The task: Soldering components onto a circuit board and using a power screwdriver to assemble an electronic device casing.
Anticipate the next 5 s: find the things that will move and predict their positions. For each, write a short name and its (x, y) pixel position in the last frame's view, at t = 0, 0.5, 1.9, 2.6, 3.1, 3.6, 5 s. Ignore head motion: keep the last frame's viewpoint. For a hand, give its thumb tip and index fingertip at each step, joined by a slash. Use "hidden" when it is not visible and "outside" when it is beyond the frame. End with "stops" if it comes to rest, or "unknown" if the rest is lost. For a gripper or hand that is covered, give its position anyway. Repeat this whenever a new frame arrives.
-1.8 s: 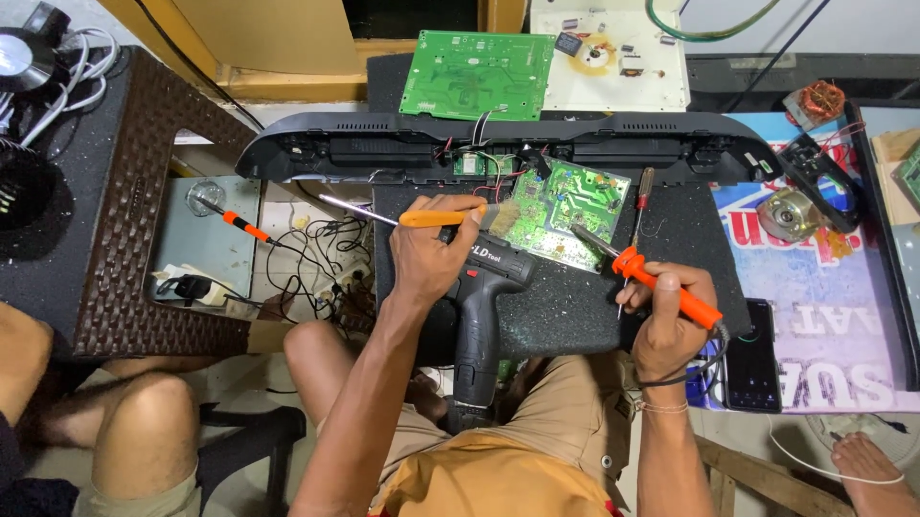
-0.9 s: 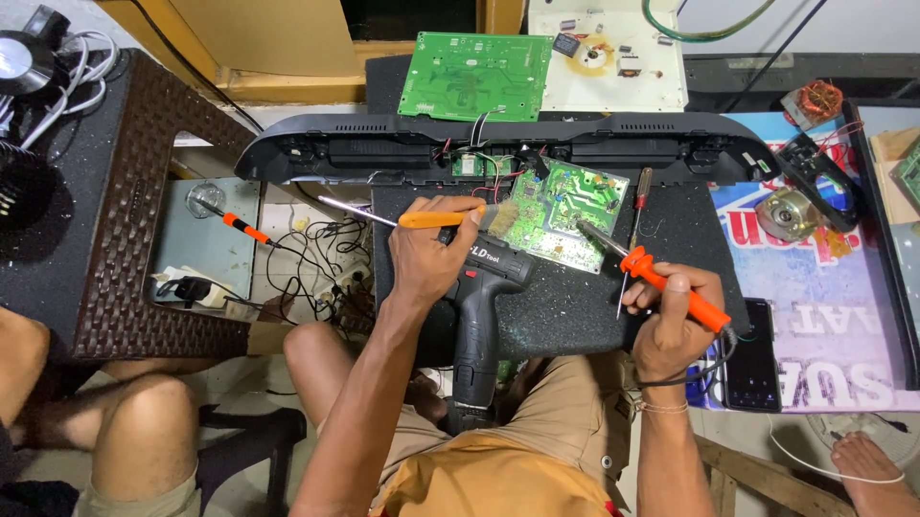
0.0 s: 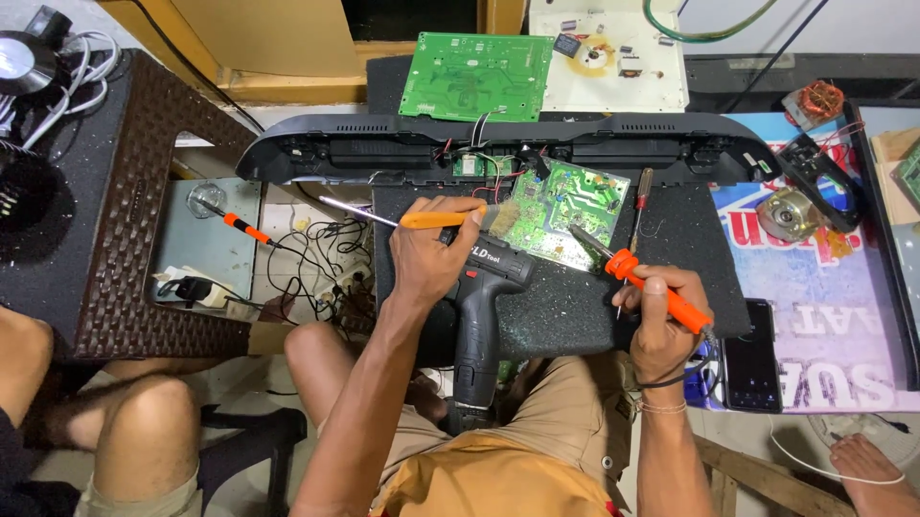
orange-handled soldering iron: (638, 277) (637, 277) (639, 277) (638, 278) (638, 277) (664, 278) (619, 282)
right hand: (654, 276)/(637, 273) (652, 277)/(634, 276) (658, 277)/(641, 275) (657, 277)/(640, 275) (659, 274)/(640, 272) (693, 282)/(669, 273) (627, 288)/(611, 285)

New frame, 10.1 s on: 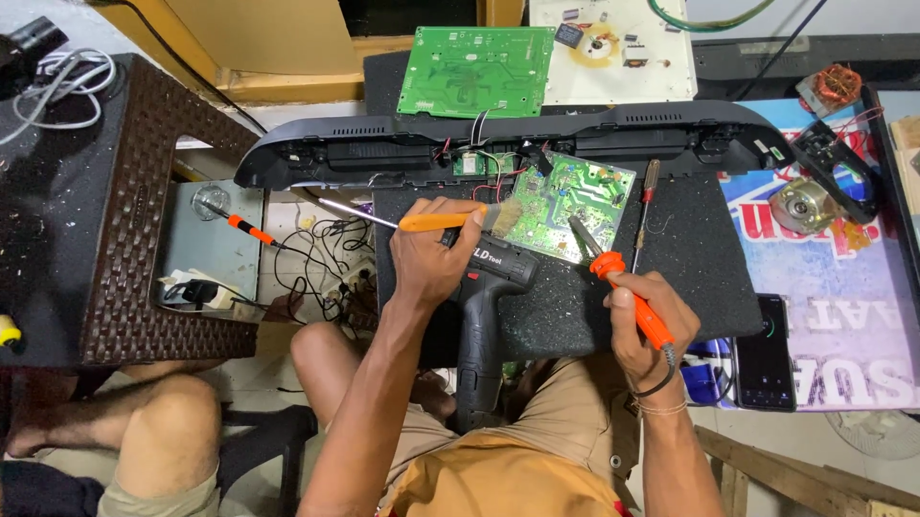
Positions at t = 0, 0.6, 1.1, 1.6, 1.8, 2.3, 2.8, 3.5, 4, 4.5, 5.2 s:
orange-handled soldering iron: (621, 281) (621, 282) (621, 280) (622, 281) (621, 280) (622, 280) (624, 280) (643, 277) (648, 273) (687, 270) (722, 264)
orange-handled brush: (461, 220) (461, 221) (461, 221) (461, 222) (460, 222) (461, 219) (460, 219) (459, 218) (460, 220) (472, 249) (571, 320)
left hand: (476, 214)/(480, 217) (478, 213)/(482, 217) (479, 213)/(481, 217) (479, 214)/(479, 217) (479, 213)/(479, 218) (477, 212)/(478, 217) (477, 211)/(478, 216) (476, 211)/(477, 218) (474, 215)/(478, 219) (497, 246)/(501, 224) (548, 327)/(591, 296)
right hand: (622, 286)/(609, 279) (625, 285)/(611, 278) (628, 285)/(614, 277) (629, 287)/(617, 279) (627, 288)/(614, 280) (627, 286)/(614, 278) (634, 283)/(617, 276) (659, 283)/(642, 272) (648, 289)/(640, 274) (670, 287)/(671, 267) (692, 284)/(703, 256)

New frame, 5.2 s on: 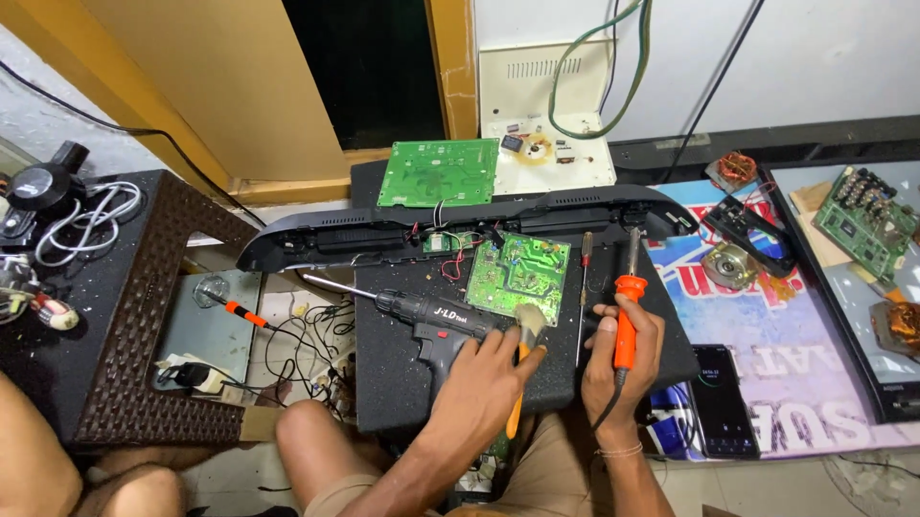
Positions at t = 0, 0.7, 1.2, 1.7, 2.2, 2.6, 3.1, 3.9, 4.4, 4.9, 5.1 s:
orange-handled soldering iron: (630, 302) (632, 302) (628, 297) (617, 292) (594, 301) (605, 291) (611, 285) (750, 229) (641, 141) (601, 146) (599, 146)
orange-handled brush: (523, 365) (519, 368) (403, 374) (406, 371) (400, 381) stops
left hand: (503, 373)/(539, 343) (504, 375)/(535, 338) (392, 395)/(400, 341) (390, 387)/(396, 343) (380, 380)/(397, 352) (379, 382)/(398, 353) (381, 383)/(400, 355) stops
right hand: (609, 320)/(615, 297) (614, 318)/(624, 294) (611, 321)/(614, 294) (605, 325)/(605, 294) (600, 334)/(583, 303) (588, 319)/(584, 305) (594, 314)/(594, 306) (752, 254)/(754, 233) (649, 155)/(637, 143) (605, 162)/(595, 148) (610, 159)/(607, 154)

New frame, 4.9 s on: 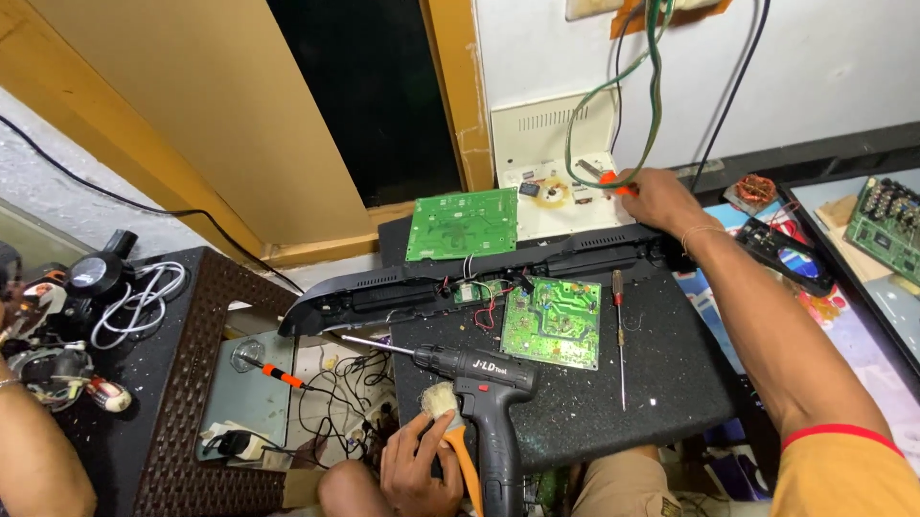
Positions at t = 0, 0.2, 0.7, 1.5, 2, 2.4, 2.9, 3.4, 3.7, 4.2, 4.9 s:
orange-handled brush: (456, 439) (457, 439) (479, 436) (476, 440) (463, 432) (453, 440) (445, 440) (434, 439) (434, 438) (430, 438) (421, 444)
thin screwdriver with red and clear handle: (621, 337) (621, 337) (621, 337) (621, 337) (621, 337) (621, 337) (621, 337) (621, 337) (617, 337) (622, 331) (588, 385)
right hand: (625, 201)/(613, 188) (631, 198)/(627, 193) (861, 321)/(852, 305) (632, 366)/(620, 354) (626, 364)/(612, 353) (625, 366)/(612, 357) (622, 368)/(611, 358) (622, 364)/(610, 356) (613, 362)/(623, 345) (633, 357)/(632, 337) (614, 386)/(606, 380)

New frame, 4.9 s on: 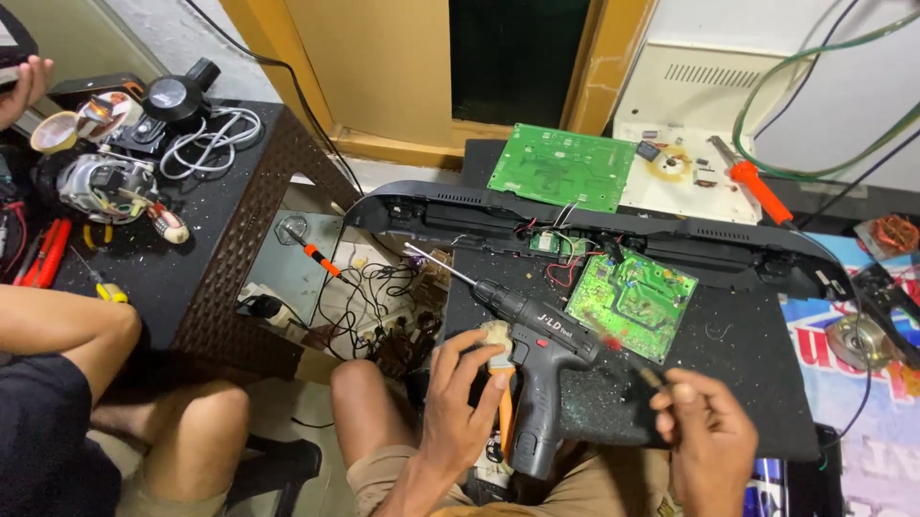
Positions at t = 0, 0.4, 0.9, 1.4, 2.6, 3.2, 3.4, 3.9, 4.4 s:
orange-handled brush: (502, 381) (532, 362) stops
thin screwdriver with red and clear handle: (645, 372) (551, 398) (485, 329) (486, 357) (541, 371) (538, 345) (534, 347) (581, 378) (629, 409)
square green circuit board with tan component side: (631, 304) (631, 304) (631, 304) (623, 297) (665, 350) (671, 348) (675, 353) (665, 355) (672, 352)
left hand: (502, 374)/(500, 346) (522, 382)/(549, 379) (461, 329)/(478, 341) (484, 352)/(485, 369) (547, 353)/(572, 341) (540, 348)/(555, 327) (541, 349)/(555, 332) (614, 370)/(621, 354) (660, 405)/(670, 396)
right hand: (681, 384)/(671, 375) (590, 404)/(581, 397) (653, 360)/(674, 320) (611, 345)/(656, 276) (670, 389)/(668, 394) (744, 402)/(698, 356) (733, 404)/(740, 338) (709, 411)/(710, 342) (706, 396)/(713, 346)

